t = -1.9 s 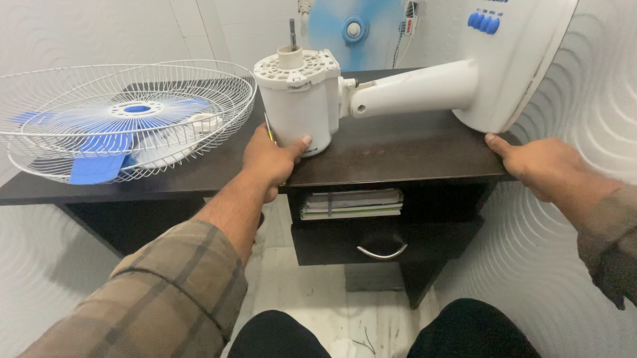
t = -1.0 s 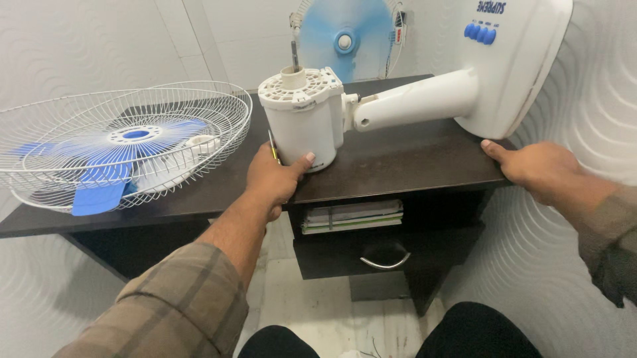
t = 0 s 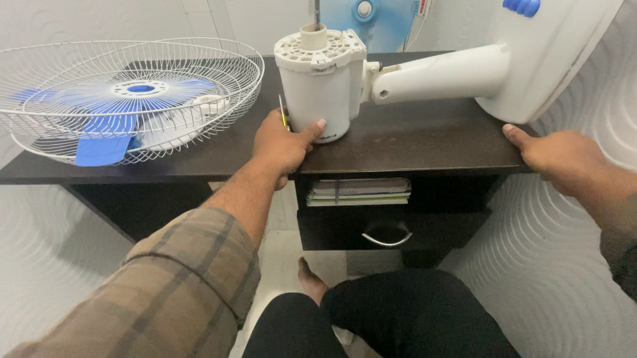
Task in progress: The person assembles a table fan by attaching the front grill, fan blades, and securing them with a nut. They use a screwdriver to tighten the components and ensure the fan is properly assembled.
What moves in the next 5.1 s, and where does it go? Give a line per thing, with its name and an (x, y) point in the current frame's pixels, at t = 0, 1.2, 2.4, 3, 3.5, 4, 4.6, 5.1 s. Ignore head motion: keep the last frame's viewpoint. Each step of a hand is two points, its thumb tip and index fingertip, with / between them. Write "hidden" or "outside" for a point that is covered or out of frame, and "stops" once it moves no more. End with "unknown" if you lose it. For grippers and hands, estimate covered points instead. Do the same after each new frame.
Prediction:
yellow screwdriver: (285, 117) (285, 118) (261, 115) (191, 187) hidden hidden hidden hidden
left hand: (324, 125)/(301, 117) (327, 122)/(305, 117) (305, 111)/(270, 111) (208, 153)/(226, 168) (203, 141)/(207, 158) (205, 145)/(208, 157) (204, 149)/(207, 160) (201, 147)/(203, 160)
right hand: (511, 132)/(543, 172) (513, 131)/(545, 161) (517, 129)/(545, 158) (533, 125)/(544, 153) (450, 136)/(438, 147) (446, 142)/(442, 151) (450, 145)/(445, 155) (449, 145)/(445, 155)

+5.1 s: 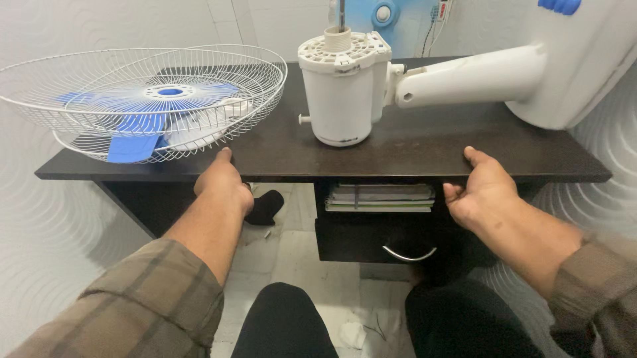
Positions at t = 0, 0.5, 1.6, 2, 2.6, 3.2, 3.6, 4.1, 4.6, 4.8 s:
white table fan body: (459, 81) (459, 81) (482, 73) (494, 80) (494, 79) (491, 95) stops
yellow screwdriver: hidden (271, 181) (318, 102) (333, 102) (325, 102) (319, 102) (308, 105) (334, 116) (323, 117) (320, 128)
left hand: (224, 146)/(225, 159) (287, 157)/(299, 176) (360, 129)/(341, 93) (374, 126)/(346, 89) (356, 114)/(344, 97) (336, 112)/(336, 103) (330, 110)/(320, 97) (332, 83)/(338, 86) (273, 78)/(269, 76) (230, 77)/(224, 75)
right hand: (471, 147)/(467, 157) (430, 151)/(409, 183) (548, 82)/(543, 104) (532, 76)/(519, 96) (519, 84)/(511, 102) (476, 100)/(484, 109) (466, 100)/(476, 110) (368, 134)/(381, 127) (319, 123)/(319, 133) (318, 136)/(329, 145)

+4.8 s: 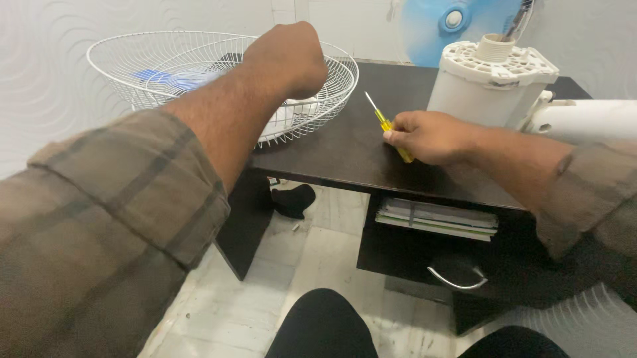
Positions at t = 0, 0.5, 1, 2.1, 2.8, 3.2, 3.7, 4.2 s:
yellow screwdriver: (387, 127) (384, 133) (386, 135) (552, 7) outside (571, 1) (569, 3) (574, 7)
white plastic ring nut: (301, 103) (303, 100) (305, 79) (489, 19) outside (529, 22) (510, 20) (502, 28)
left hand: (311, 66)/(305, 63) (292, 104)/(295, 96) (303, 87)/(294, 80) (471, 33)/(465, 17) (492, 26)/outside (515, 19)/outside (487, 42)/outside (495, 44)/(467, 19)
right hand: (386, 135)/(392, 146) (384, 141)/(392, 153) (385, 144)/(392, 155) (527, 26)/(515, 15) (512, 57)/outside (518, 51)/(535, 4) (519, 54)/(538, 4) (520, 54)/(542, 24)

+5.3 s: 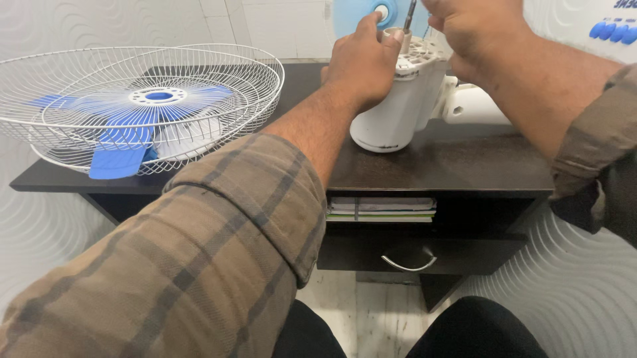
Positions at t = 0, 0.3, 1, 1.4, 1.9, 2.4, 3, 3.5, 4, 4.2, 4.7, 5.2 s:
yellow screwdriver: (483, 1) (489, 1) outside outside outside (334, 18) outside (573, 41) (579, 56) (603, 48) outside outside
white plastic ring nut: hidden hidden outside outside (342, 11) (330, 90) (475, 56) (514, 91) (523, 104) (528, 107) (562, 83) (584, 57)
white wire fan grill with open hub: (158, 96) (158, 96) (158, 96) (158, 96) (159, 99) (159, 25) outside (380, 31) (379, 46) stops
left hand: (396, 36)/(376, 15) (396, 30)/(376, 8) (36, 26)/outside (16, 106)/(12, 121) (45, 107)/(73, 114) (59, 85)/(74, 90) (190, 45)/(206, 54) (236, 22)/(253, 53) (237, 19)/(233, 63) (242, 28)/(235, 68) (247, 26)/(234, 63) (226, 14)/(230, 54)
right hand: (424, 2)/outside (434, 2)/outside outside outside (363, 3)/outside (317, 61)/(323, 51) outside/(501, 9) outside/(543, 20) (586, 23)/(564, 58) (574, 30)/(558, 53) (620, 21)/(615, 33) (582, 10)/(593, 14)

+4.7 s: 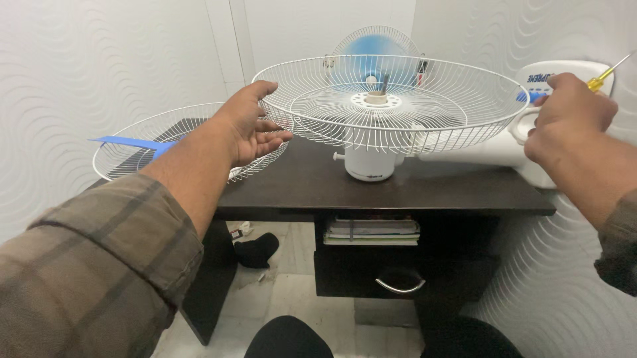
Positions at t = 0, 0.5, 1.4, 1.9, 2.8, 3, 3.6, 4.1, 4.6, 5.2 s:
yellow screwdriver: (596, 84) (577, 46) (522, 114) (522, 119) (527, 110) (523, 116) (521, 122) (519, 123) (519, 130) (531, 126)
white plastic ring nut: (527, 125) (540, 105) (507, 148) (503, 148) (507, 148) (500, 149) (500, 150) (496, 148) (490, 155) (498, 157)
left hand: (273, 84)/(259, 111) (257, 76)/(256, 105) (266, 88)/(275, 100) (298, 100)/(278, 122) (263, 96)/(253, 100) (257, 88)/(256, 90) (242, 81)/(253, 95) (235, 78)/(250, 98) (231, 71)/(248, 93) (243, 76)/(247, 96)
right hand: (561, 79)/(560, 87) (531, 71)/(542, 74) (544, 64)/(498, 96) (553, 54)/(489, 90) (537, 71)/(496, 91) (533, 66)/(490, 92) (556, 69)/(491, 92) (553, 63)/(486, 83) (564, 73)/(487, 87) (561, 80)/(510, 103)

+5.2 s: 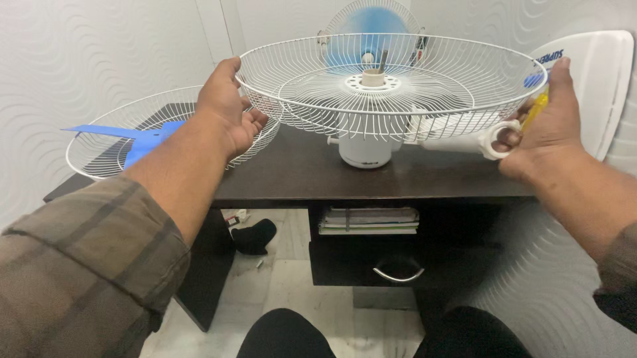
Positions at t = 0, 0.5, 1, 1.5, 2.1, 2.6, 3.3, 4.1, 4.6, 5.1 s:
yellow screwdriver: (535, 107) (495, 63) (442, 5) (295, 71) (349, 87) (357, 86) (361, 93) stops
white plastic ring nut: (501, 140) (586, 55) (446, 67) (456, 74) (448, 73) (445, 74) (443, 82) (387, 77) stops
left hand: (236, 57)/(241, 79) (212, 16)/(210, 23) (401, 4)/(391, 22) (330, 14)/(328, 29) (329, 94)/(356, 87) (331, 99)/(371, 89) (328, 111)/(369, 101) (338, 105)/(358, 104) (330, 110)/(358, 108) (338, 106)/(359, 100)
right hand: (568, 57)/(514, 83) (601, 4)/(579, 25) (418, 24)/(422, 41) (440, 93)/(429, 59) (437, 82)/(433, 58) (444, 74)/(431, 63) (436, 99)/(434, 84) (384, 82)/(378, 62) (389, 89)/(385, 74) (385, 91)/(372, 68)

